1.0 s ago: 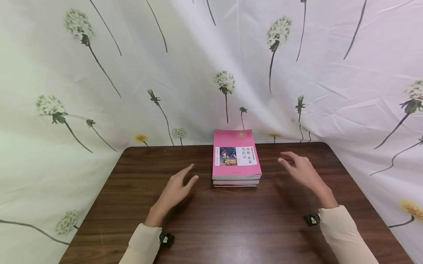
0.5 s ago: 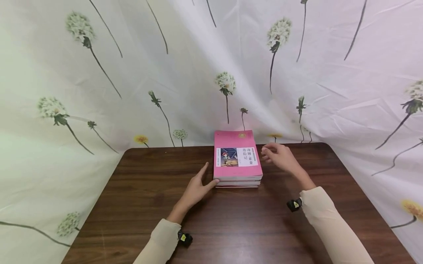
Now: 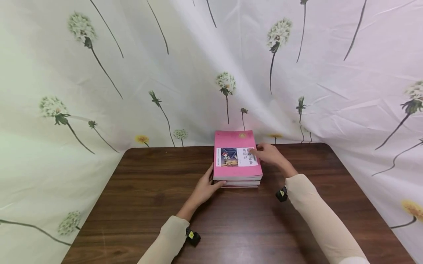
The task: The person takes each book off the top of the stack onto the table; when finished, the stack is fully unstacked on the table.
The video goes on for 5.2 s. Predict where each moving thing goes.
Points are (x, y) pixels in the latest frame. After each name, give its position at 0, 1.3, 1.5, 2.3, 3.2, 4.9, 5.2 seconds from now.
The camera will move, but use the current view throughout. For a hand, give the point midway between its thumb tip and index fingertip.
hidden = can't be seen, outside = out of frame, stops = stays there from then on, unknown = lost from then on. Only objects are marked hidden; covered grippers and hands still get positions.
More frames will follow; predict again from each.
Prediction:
pink book with white title panel: (237, 155) (242, 154) (244, 154) (263, 151) (295, 152) (315, 168) (315, 168)
right hand: (244, 150) (247, 153) (249, 152) (268, 143) (303, 145) (327, 165) (326, 167)

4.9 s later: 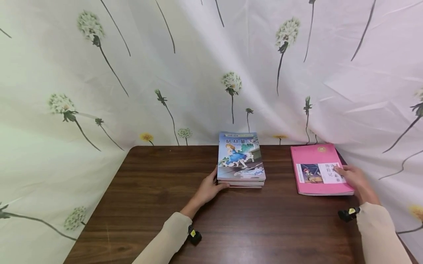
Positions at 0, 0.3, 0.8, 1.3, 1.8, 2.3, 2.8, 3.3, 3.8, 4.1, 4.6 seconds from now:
right hand: (332, 167) (331, 169) (327, 168) (328, 168) (330, 167) (328, 165) (304, 154) (276, 150) (255, 149) (249, 150) (246, 158)

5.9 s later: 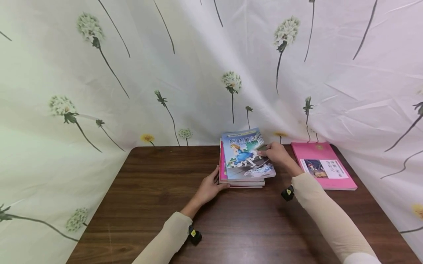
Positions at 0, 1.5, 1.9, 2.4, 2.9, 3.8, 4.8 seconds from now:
blue fairy tale book: (247, 154) (283, 144) (294, 146) (296, 155) (289, 163) (286, 165) (284, 166)
right hand: (253, 154) (289, 137) (300, 139) (301, 148) (295, 154) (288, 164) (290, 167)

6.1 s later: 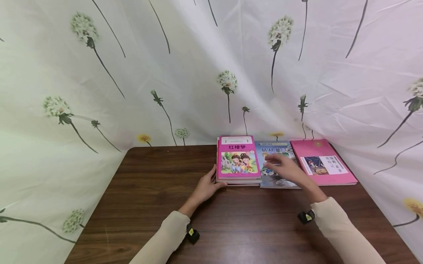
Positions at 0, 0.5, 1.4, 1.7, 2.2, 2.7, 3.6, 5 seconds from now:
magenta book with two cartoon figures: (239, 158) (239, 158) (239, 158) (239, 157) (239, 158) (238, 158) (229, 157) (200, 148)
left hand: (213, 172) (213, 172) (213, 172) (211, 165) (213, 163) (214, 163) (206, 158) (177, 148)
right hand: (256, 161) (248, 169) stops

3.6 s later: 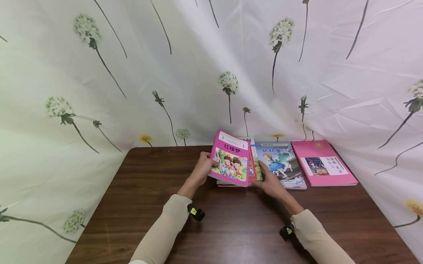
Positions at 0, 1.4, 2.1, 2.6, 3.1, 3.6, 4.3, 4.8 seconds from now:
magenta book with two cartoon figures: (230, 158) (201, 148) (192, 152) (194, 161) (196, 163) stops
left hand: (207, 158) (178, 148) (168, 152) (172, 160) (173, 162) (184, 168) (184, 167) (189, 161)

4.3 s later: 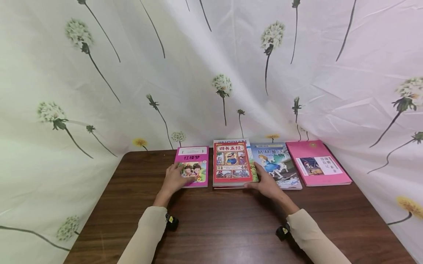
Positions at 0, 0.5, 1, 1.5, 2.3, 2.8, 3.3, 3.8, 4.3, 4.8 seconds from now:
red illustrated book: (233, 162) (233, 162) (233, 162) (233, 162) (232, 162) (229, 162) (225, 160) (221, 157) (208, 150) (186, 148)
left hand: (180, 170) (185, 163) (194, 159) (203, 159) (209, 169) (205, 167) (202, 160) (199, 153) (185, 147) (164, 145)

